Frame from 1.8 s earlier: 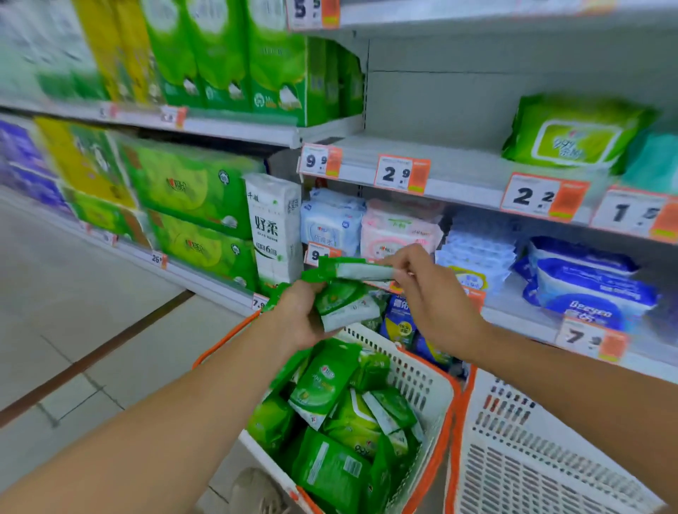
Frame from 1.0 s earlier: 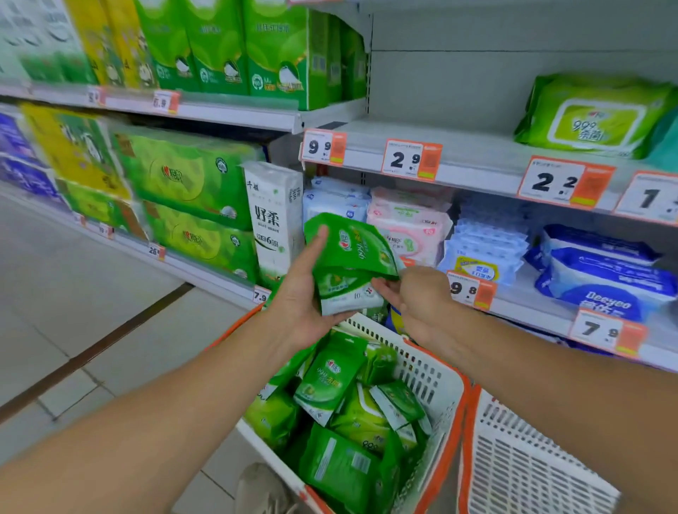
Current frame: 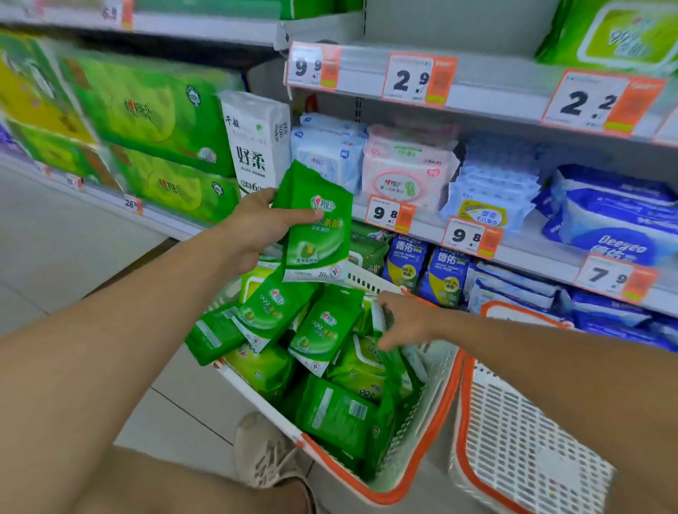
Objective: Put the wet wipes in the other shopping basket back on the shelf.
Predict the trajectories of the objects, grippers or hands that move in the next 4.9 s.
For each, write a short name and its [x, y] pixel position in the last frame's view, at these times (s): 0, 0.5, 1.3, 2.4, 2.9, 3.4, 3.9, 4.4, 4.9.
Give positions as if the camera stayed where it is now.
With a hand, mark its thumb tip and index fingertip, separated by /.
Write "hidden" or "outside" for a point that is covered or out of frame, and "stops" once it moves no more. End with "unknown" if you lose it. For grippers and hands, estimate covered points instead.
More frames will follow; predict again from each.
bunch of small green wipe packets: [316, 225] [262, 172] [290, 125] [416, 18] [393, 12] outside outside outside [373, 7]
small green wipe packet: [388, 341] [361, 169] [355, 85] outside [390, 12] [371, 2] [370, 6] [371, 4] [370, 16]
left hand: [325, 212]/[307, 200] [255, 131]/[220, 149] [287, 84]/[304, 109] outside/[396, 0] [391, 46]/[373, 67] [388, 47]/[375, 61] [392, 49]/[374, 61] [391, 47]/[375, 58] [346, 151]/[334, 146]
right hand: [374, 343]/[373, 305] [365, 105]/[366, 128] [363, 110]/[362, 122] outside/[396, 1] [381, 31]/[400, 29] [371, 7]/[391, 24] outside/[379, 30] outside/[386, 26] [419, 46]/[420, 50]

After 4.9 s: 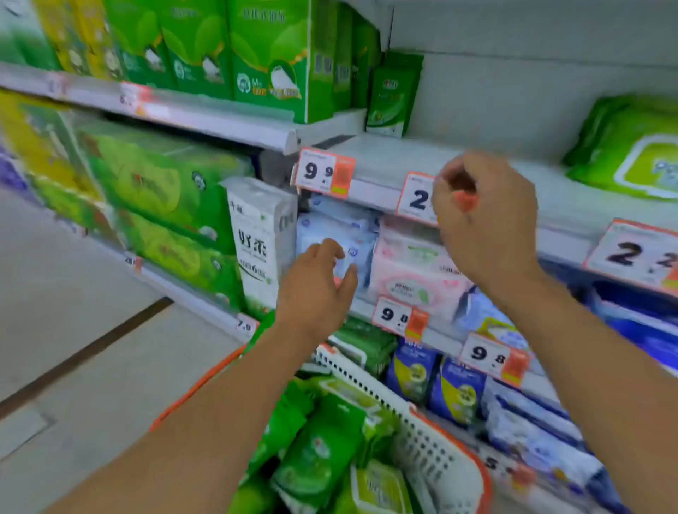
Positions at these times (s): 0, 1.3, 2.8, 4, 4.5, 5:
bunch of small green wipe packets: [281, 424] [256, 423] [237, 443] [356, 351] [442, 93] [387, 98]
small green wipe packet: [318, 450] [315, 473] [320, 464] [357, 378] [429, 101] [378, 105]
left hand: [354, 270]/[340, 259] [238, 444]/[233, 428] [265, 457]/[232, 426] [366, 334]/[348, 301] [392, 157]/[377, 137] [399, 174]/[364, 174]
right hand: [445, 185]/[445, 186] [313, 483]/[327, 509] [321, 461]/[349, 478] [345, 366]/[348, 314] [408, 104]/[415, 106] [363, 114]/[401, 116]

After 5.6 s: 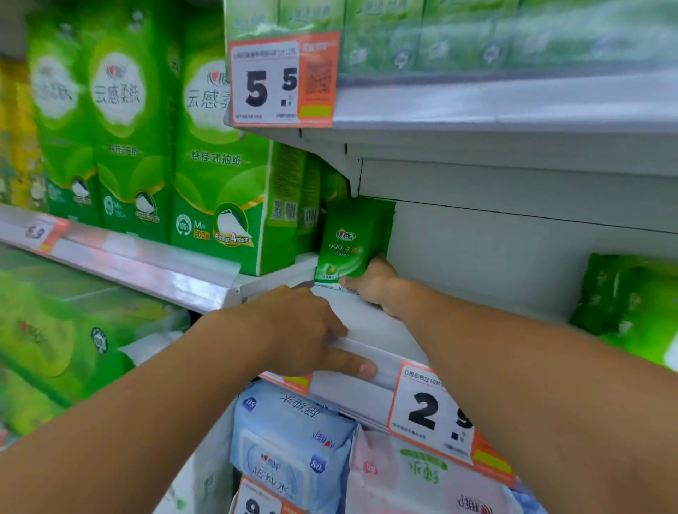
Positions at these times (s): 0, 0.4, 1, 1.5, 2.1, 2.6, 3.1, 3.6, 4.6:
left hand: [382, 373]/[353, 335] [381, 371]/[347, 332] outside outside unknown
right hand: [335, 282]/[369, 262] [341, 270]/[366, 274] outside outside unknown

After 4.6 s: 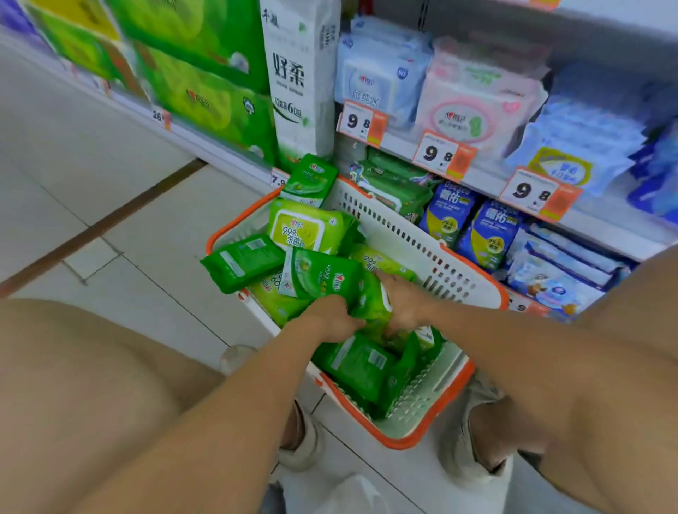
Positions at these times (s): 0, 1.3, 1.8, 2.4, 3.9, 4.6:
large lime-green wipes pack with white lid: [376, 307] [480, 111] outside outside hidden outside
large lime-green wipes pack with white lid: [307, 229] [307, 229] hidden hidden [326, 212] outside
left hand: [366, 320]/[345, 319] [444, 95]/[432, 107] outside outside [309, 206]/[292, 197] outside
right hand: [377, 344]/[375, 266] [549, 92]/[502, 114] outside outside [328, 221]/[338, 221] outside

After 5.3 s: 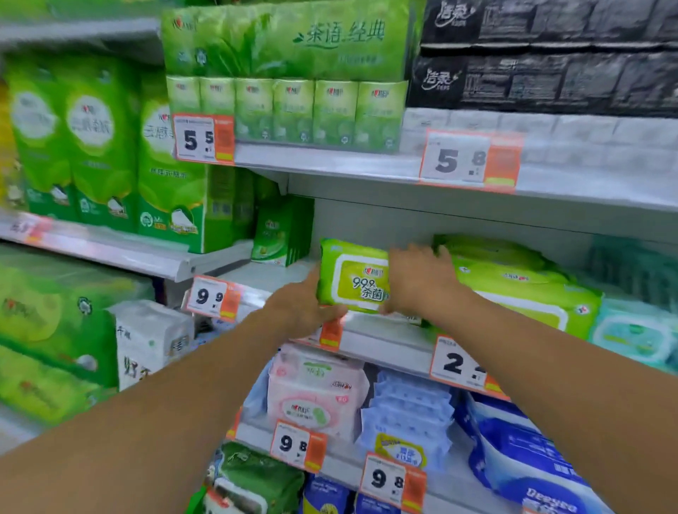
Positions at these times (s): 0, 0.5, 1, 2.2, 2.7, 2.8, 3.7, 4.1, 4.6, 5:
large lime-green wipes pack with white lid: [369, 280] [378, 262] [388, 250] hidden hidden [392, 242] stops
large lime-green wipes pack with white lid: hidden hidden hidden outside outside outside [223, 424] [334, 244] [359, 272] [372, 264]
left hand: [346, 307]/[326, 258] [347, 304]/[324, 312] [328, 301]/[324, 304] outside outside outside [214, 433]/[181, 336] [350, 267]/[310, 204] [307, 286]/[300, 297] [306, 289]/[293, 304]
right hand: [378, 306]/[393, 258] [374, 259]/[361, 235] [379, 243]/[374, 230] outside outside outside [277, 456]/[308, 351] [335, 291]/[341, 205] [339, 278]/[367, 247] [362, 274]/[364, 233]

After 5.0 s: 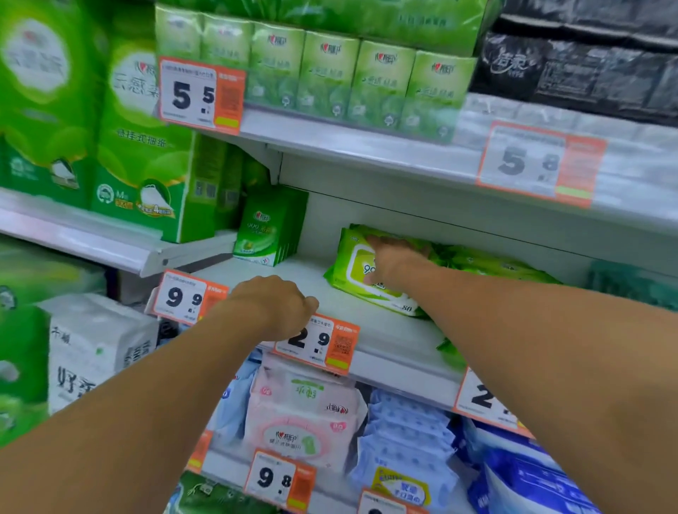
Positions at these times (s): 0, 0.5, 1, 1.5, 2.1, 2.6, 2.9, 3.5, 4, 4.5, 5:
large lime-green wipes pack with white lid: [381, 272] [382, 266] hidden hidden [400, 266] [400, 266] [400, 266] [400, 266] hidden hidden hidden
large lime-green wipes pack with white lid: outside outside outside outside outside outside [408, 375] [391, 287] [395, 291] hidden hidden
left hand: [309, 297]/[289, 313] [304, 305]/[301, 290] outside outside [103, 496]/[158, 483] outside/[242, 366] [300, 401]/[287, 291] [342, 297]/[333, 272] [289, 326]/[287, 302] outside outside
right hand: [364, 282]/[368, 236] [341, 271]/[369, 232] outside outside outside [377, 486]/[357, 383] [399, 392]/[437, 312] [384, 292]/[371, 253] [346, 304]/[347, 268] outside outside

